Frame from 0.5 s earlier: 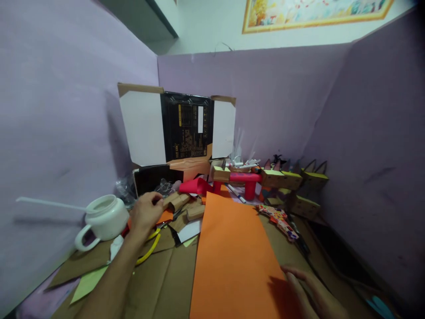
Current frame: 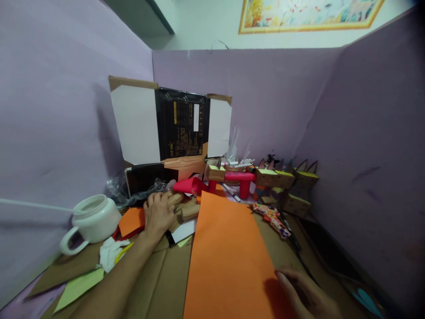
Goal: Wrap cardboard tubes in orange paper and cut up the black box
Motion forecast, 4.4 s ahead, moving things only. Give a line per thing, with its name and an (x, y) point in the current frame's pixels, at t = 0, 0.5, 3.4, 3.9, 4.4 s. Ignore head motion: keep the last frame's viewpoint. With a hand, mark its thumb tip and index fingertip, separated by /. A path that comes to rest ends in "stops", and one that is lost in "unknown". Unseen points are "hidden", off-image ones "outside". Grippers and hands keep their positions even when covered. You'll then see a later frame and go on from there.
large orange paper sheet: (227, 255) (227, 258) (228, 262) (250, 272) (250, 272)
long cardboard tube: (175, 199) (176, 198) (162, 189) (237, 276) (233, 289)
short cardboard tube: (190, 212) (190, 212) (190, 212) (190, 212) (207, 219)
left hand: (172, 203)/(172, 195) (177, 204)/(177, 195) (156, 200)/(155, 195) (212, 280)/(221, 271) (198, 225)/(205, 210)

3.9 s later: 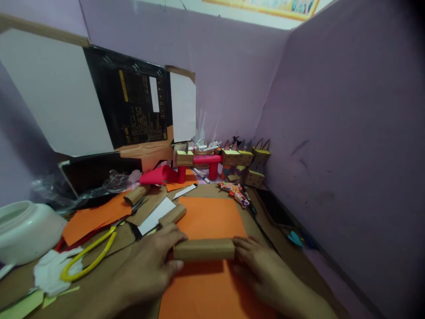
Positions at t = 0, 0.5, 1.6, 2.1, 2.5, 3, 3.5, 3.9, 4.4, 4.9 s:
large orange paper sheet: (209, 253) (209, 253) (209, 253) (208, 243) (200, 229) (202, 226) stops
long cardboard tube: (204, 250) (201, 262) (202, 262) (204, 264) (195, 235) hidden hidden hidden (203, 232) (199, 234)
short cardboard tube: (173, 216) (174, 206) (124, 191) stops
left hand: (177, 262)/(187, 251) (164, 213)/(171, 197) (198, 204)/(196, 198) (203, 200)/(199, 198) (187, 175)/(186, 168) (201, 217)/(195, 219) (205, 228)/(195, 237) (209, 236)/(195, 244) (182, 210)/(173, 227) (181, 240)/(189, 226)
right hand: (236, 265)/(224, 254) (214, 279)/(200, 250) (221, 271)/(204, 250) (226, 276)/(207, 255) (209, 249)/(199, 229) (200, 216)/(192, 215) (206, 234)/(197, 236) (207, 243)/(206, 249) (241, 205)/(241, 222) (244, 253)/(247, 229)

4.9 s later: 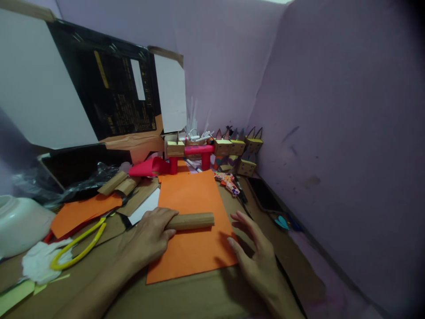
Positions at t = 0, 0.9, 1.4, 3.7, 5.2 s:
large orange paper sheet: (191, 217) (191, 217) (191, 217) (199, 216) (198, 212)
long cardboard tube: (189, 222) (215, 254) (220, 255) (215, 249) (214, 245)
left hand: (172, 228)/(180, 215) (195, 264)/(199, 245) (190, 269)/(193, 238) (173, 283)/(179, 279) (176, 250)/(167, 271)
right hand: (231, 238)/(235, 215) (255, 266)/(240, 235) (238, 260)/(232, 242) (236, 253)/(228, 237) (233, 253)/(225, 238)

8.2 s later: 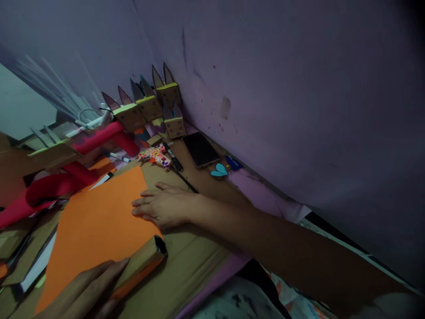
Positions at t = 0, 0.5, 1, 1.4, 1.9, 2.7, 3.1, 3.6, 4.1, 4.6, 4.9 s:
large orange paper sheet: (100, 232) (99, 230) (92, 231) (85, 242) (81, 253) (82, 250) (80, 264) (76, 274) (79, 271) (76, 267) (68, 269)
long cardboard tube: hidden hidden (133, 263) (119, 275) (113, 278) (108, 286) (105, 293) (100, 310) (104, 305) (107, 304) (103, 307)
right hand: (146, 217)/(133, 215) (143, 217)/(133, 215) (133, 210)/(132, 215) (123, 286)/(113, 268) (125, 277)/(122, 267) (125, 289)/(115, 278) (124, 289)/(106, 283) (117, 304)/(104, 300) (119, 301)/(110, 293) (126, 302)/(118, 289) (125, 305)/(114, 292)

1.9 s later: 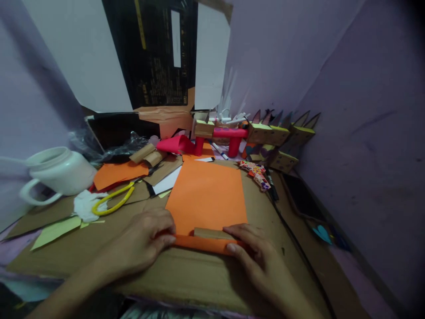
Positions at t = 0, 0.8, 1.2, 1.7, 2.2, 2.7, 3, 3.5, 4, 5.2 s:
large orange paper sheet: (207, 200) (209, 200) (201, 206) (199, 211) (201, 210) (206, 208) (206, 206) (208, 206) (202, 215) (203, 210)
long cardboard tube: (216, 235) (213, 237) (212, 240) (211, 249) (214, 248) (215, 249) (216, 249) (217, 252) (215, 252) (213, 250)
scissors with red and yellow handles: (121, 191) (121, 191) (121, 191) (121, 191) (121, 191) (121, 191) (121, 191) (121, 191) (121, 191) (111, 204)
left hand: (171, 236)/(172, 241) (175, 227)/(162, 237) (216, 176)/(217, 168) (217, 174)/(213, 170) (217, 171)/(216, 164) (183, 253)/(181, 266) (190, 249)/(183, 265) (191, 250)/(196, 240) (222, 203)/(225, 189) (114, 212)/(106, 219)
right hand: (229, 243)/(222, 232) (226, 251)/(220, 237) (226, 250)/(216, 235) (228, 258)/(216, 245) (227, 257)/(217, 244) (231, 263)/(224, 246) (233, 264)/(226, 247) (234, 264)/(225, 247) stops

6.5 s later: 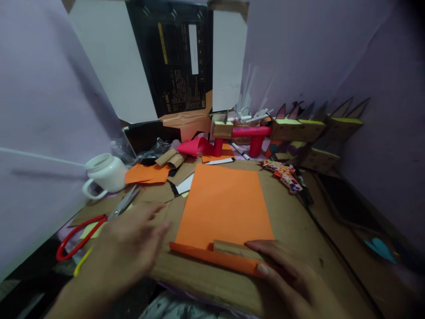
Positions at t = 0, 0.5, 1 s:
long cardboard tube: (237, 250) (249, 254) (263, 258)
left hand: (163, 221)/(163, 209) (250, 284)/(252, 263) (249, 263)/(248, 260)
right hand: (258, 264)/(246, 249) (261, 263)/(251, 253) (261, 265)/(256, 253)

